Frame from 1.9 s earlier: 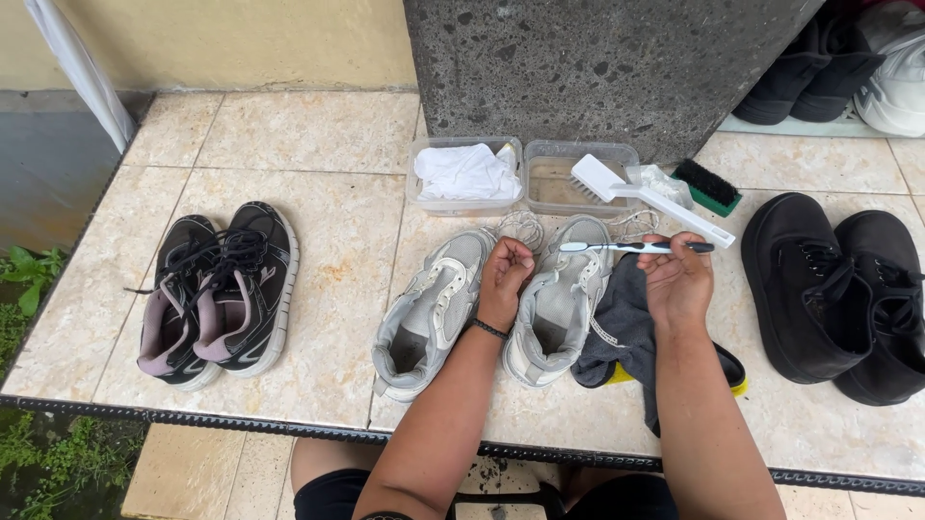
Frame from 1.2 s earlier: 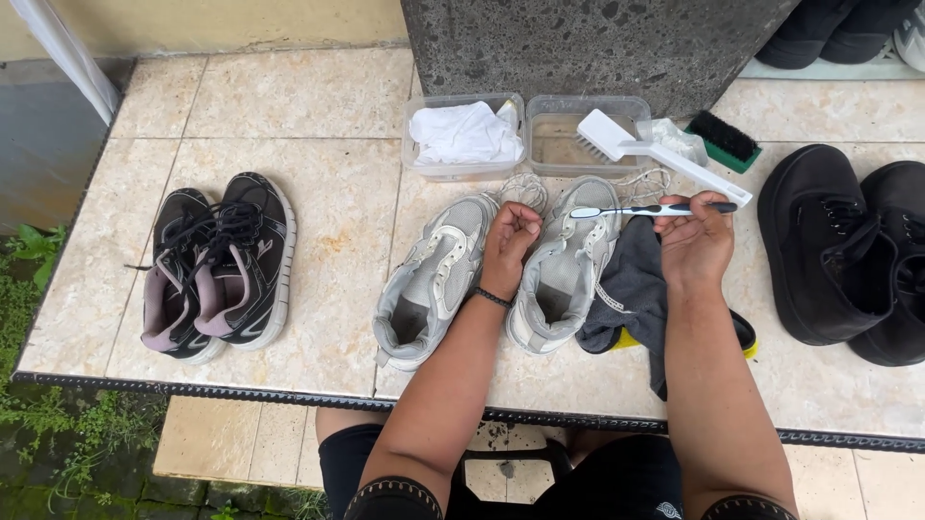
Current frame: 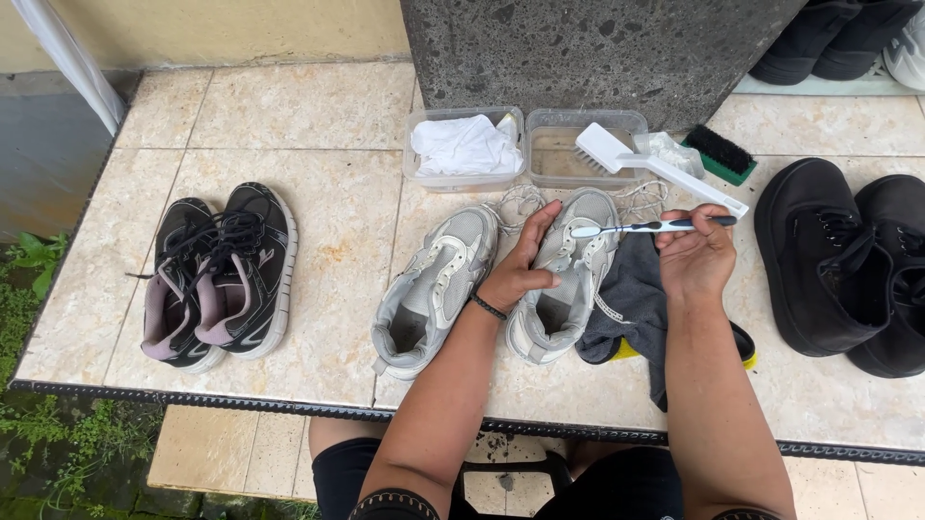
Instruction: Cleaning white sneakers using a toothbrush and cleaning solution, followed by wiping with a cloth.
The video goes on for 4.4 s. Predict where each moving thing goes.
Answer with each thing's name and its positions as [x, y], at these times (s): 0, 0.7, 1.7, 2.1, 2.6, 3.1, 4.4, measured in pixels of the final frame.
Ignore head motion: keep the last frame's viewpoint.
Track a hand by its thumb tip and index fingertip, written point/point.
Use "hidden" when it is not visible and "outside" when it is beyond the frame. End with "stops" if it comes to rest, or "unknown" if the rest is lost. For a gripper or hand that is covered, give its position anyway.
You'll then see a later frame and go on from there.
white and dark blue toothbrush: [652, 227] [652, 219] [632, 226] [627, 226] [642, 223] [616, 226] [609, 231]
left hand: [558, 281]/[556, 205] [542, 259]/[540, 250] [541, 255]/[532, 252] stops
right hand: [703, 213]/[706, 213] [701, 211]/[704, 214] [673, 212]/[675, 214] [665, 210]/[668, 212] [683, 208]/[683, 211] [655, 212]/[654, 215] [653, 214]/[646, 216]

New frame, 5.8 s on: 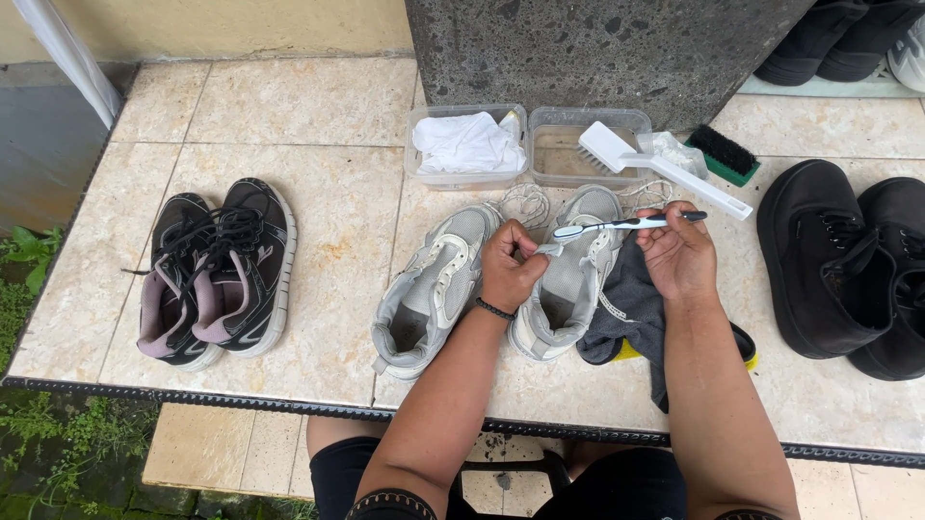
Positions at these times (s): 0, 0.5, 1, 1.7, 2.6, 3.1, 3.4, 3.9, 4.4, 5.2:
white and dark blue toothbrush: [630, 224] [612, 228] [618, 226] [608, 228] [611, 228] [622, 226] [614, 227] [628, 223] [622, 224] [618, 224]
right hand: [673, 208]/[667, 210] [655, 214]/[648, 216] [662, 210]/[653, 213] [651, 214]/[644, 216] [653, 212]/[645, 216] [665, 208]/[658, 212] [654, 211]/[647, 215] [670, 206]/[663, 211] [663, 207]/[657, 212] [659, 210]/[653, 213]

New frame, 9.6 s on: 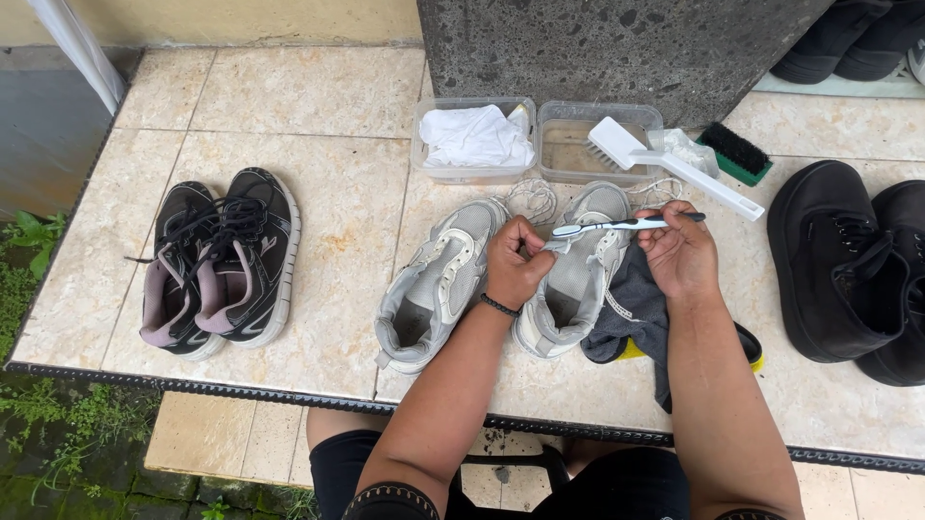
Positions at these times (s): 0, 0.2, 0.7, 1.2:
white and dark blue toothbrush: [629, 224] [633, 220] [632, 223] [659, 216]
right hand: [669, 209]/[667, 210] [673, 208]/[671, 210] [672, 208]/[670, 211] [701, 206]/[709, 211]

